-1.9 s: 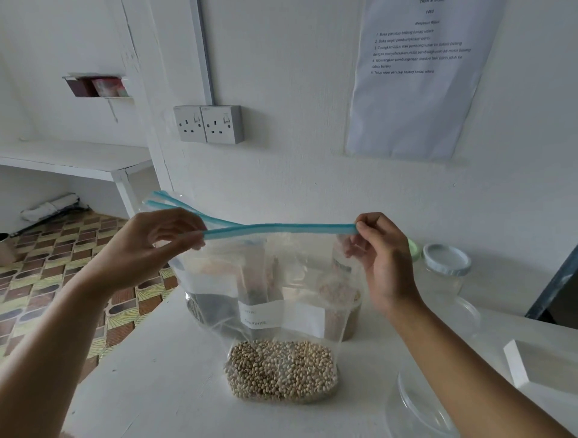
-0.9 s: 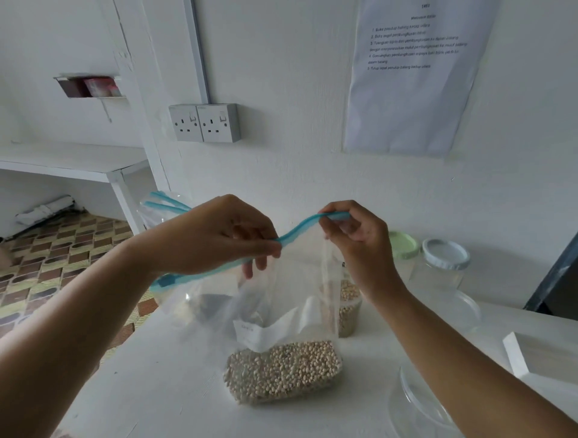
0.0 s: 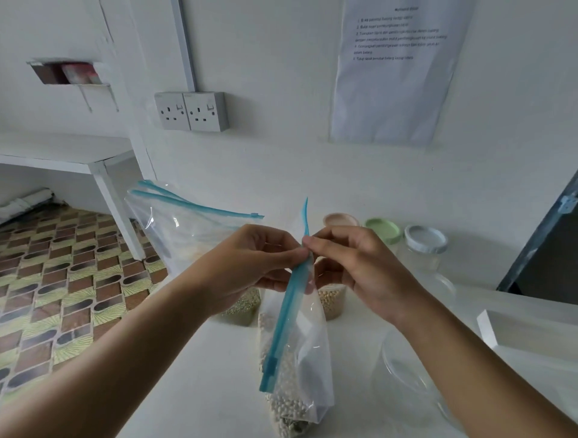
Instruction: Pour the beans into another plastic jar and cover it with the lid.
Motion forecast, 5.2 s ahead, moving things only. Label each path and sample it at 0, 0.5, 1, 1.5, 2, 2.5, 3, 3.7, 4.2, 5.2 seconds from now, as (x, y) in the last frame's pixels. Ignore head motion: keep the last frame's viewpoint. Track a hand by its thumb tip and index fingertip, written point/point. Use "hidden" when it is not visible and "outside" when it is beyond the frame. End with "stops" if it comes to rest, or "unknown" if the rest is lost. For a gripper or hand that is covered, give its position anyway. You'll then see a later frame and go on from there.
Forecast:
clear zip bag with blue seal for white beans: (294, 334) (286, 313) (278, 315) (280, 307) (280, 305) (271, 324) (271, 327) (284, 314) (279, 285) (280, 264)
left hand: (307, 253)/(308, 268) (238, 229)/(229, 249) (213, 236)/(214, 233) (272, 221)/(273, 227) (253, 214)/(260, 223) (222, 219)/(235, 221) (207, 292)/(233, 287) (259, 380)/(267, 354) (253, 340)/(250, 316) (217, 273)/(224, 263)
right hand: (308, 241)/(305, 254) (330, 232)/(330, 233) (337, 230)/(323, 251) (291, 217)/(304, 217) (295, 215)/(306, 213) (261, 336)/(258, 294) (266, 308)/(219, 300) (246, 256)/(256, 253) (255, 209)/(264, 214) (328, 178)/(334, 194)

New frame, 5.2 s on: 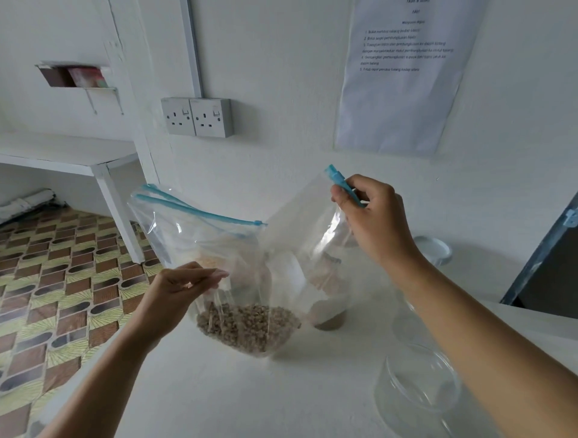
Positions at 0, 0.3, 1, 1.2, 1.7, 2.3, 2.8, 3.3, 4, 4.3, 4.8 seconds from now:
clear zip bag with blue seal for white beans: (284, 273) (283, 276) (274, 277) (275, 272) (280, 265) (292, 245) (326, 272) (337, 288) (350, 286) (353, 284) (360, 282)
left hand: (220, 280)/(227, 270) (212, 284)/(222, 275) (190, 308)/(194, 306) (181, 282)/(189, 283) (175, 257)/(183, 257) (184, 198)/(188, 202) (217, 203)/(218, 211) (236, 211)/(238, 217) (253, 190)/(255, 199) (255, 178)/(259, 186) (271, 163)/(275, 172)
right hand: (334, 187)/(340, 203) (330, 191)/(338, 208) (324, 193)/(332, 211) (346, 186)/(345, 205) (376, 196)/(372, 213) (417, 183)/(408, 201) (472, 223)/(457, 240) (481, 257)/(467, 270) (514, 265)/(500, 282) (522, 261)/(505, 281) (524, 264)/(505, 288)

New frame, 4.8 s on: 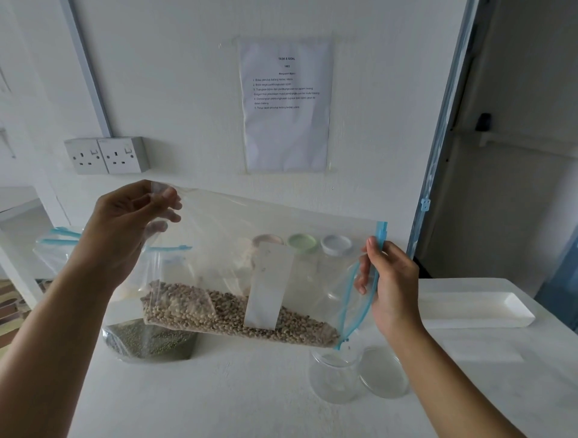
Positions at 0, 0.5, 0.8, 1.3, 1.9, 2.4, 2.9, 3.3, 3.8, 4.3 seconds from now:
left hand: (171, 191)/(177, 198) (177, 192)/(183, 198) (175, 188)/(180, 195) (182, 184)/(186, 191) (188, 181)/(192, 187) (185, 182)/(190, 189) (191, 177)/(194, 184) (192, 178)/(198, 185) (190, 177)/(194, 183) (192, 173)/(196, 181)

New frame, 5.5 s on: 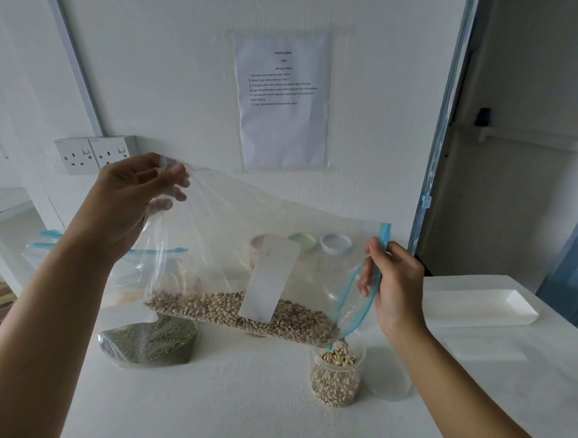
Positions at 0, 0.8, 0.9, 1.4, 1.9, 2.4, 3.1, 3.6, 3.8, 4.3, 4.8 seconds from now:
left hand: (181, 169)/(187, 176) (180, 165)/(186, 175) (179, 164)/(184, 173) (181, 163)/(186, 173) (187, 164)/(192, 174) (189, 166)/(193, 176) (192, 163)/(195, 172) (200, 157)/(202, 167) (199, 159)/(202, 167) (204, 157)/(208, 166) (206, 153)/(208, 163)
right hand: (371, 240)/(364, 258) (372, 241)/(364, 257) (372, 240)/(363, 258) (372, 241)/(365, 259) (372, 245)/(364, 262) (373, 247)/(367, 269) (370, 244)/(363, 264) (370, 245)/(363, 263) (371, 245)/(363, 263) (373, 247)/(366, 265) (376, 247)/(368, 266)

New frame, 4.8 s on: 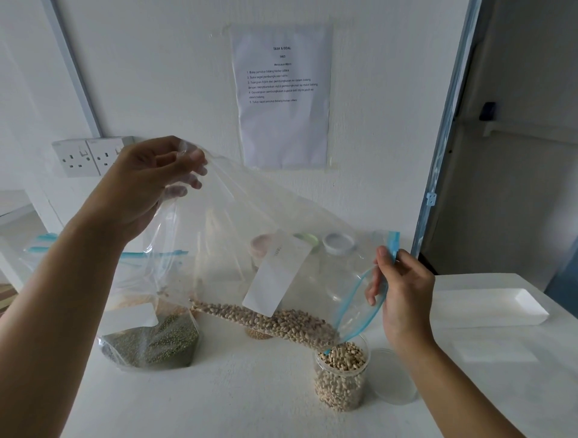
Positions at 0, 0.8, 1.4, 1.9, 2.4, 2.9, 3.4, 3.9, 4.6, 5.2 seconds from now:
clear zip bag with blue seal for white beans: (266, 262) (270, 260) (277, 259) (279, 257) (283, 258) (289, 262) (293, 258) (291, 251) (290, 251) (297, 246)
left hand: (201, 153)/(204, 163) (211, 148)/(212, 158) (224, 148)/(225, 157) (228, 147)/(231, 156) (239, 145)/(240, 154) (251, 157)/(250, 162) (265, 146)/(264, 152) (267, 138)/(266, 142) (279, 139)/(278, 145) (292, 129)/(288, 135)
right hand: (380, 247)/(372, 267) (386, 248)/(376, 269) (390, 252)/(381, 272) (392, 252)/(385, 273) (396, 256)/(388, 276) (398, 261)/(392, 282) (404, 265)/(397, 286) (399, 264)/(395, 283) (400, 270)/(396, 290) (405, 269)/(400, 288)

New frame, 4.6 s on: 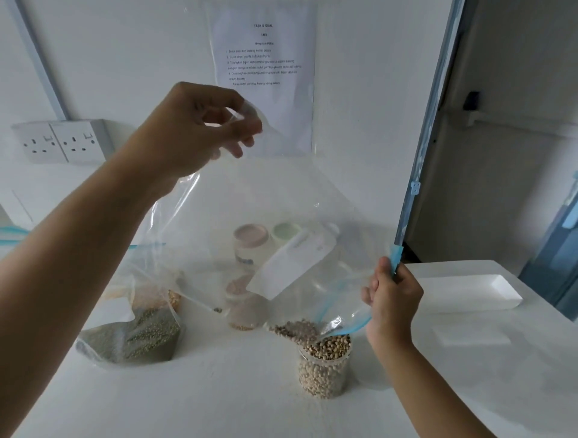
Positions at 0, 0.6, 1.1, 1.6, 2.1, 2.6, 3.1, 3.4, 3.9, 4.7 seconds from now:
clear zip bag with blue seal for white beans: (271, 242) (278, 237) (286, 239) (294, 236) (312, 218) (317, 223) (322, 218) (318, 223) (309, 217) (308, 221)
left hand: (257, 122)/(256, 129) (271, 112)/(267, 119) (259, 177)/(243, 152) (290, 127)/(266, 136) (343, 98)/(308, 104) (362, 101)/(322, 109) (384, 100)/(346, 99) (372, 106)/(333, 114) (344, 97)/(306, 109) (322, 103)/(289, 121)
right hand: (383, 260)/(378, 280) (388, 258)/(383, 277) (392, 256)/(382, 270) (397, 258)/(392, 274) (405, 259)/(399, 275) (410, 266)/(405, 280) (411, 271)/(406, 286) (407, 269)/(404, 286) (406, 258)/(401, 278) (411, 250)/(404, 268)

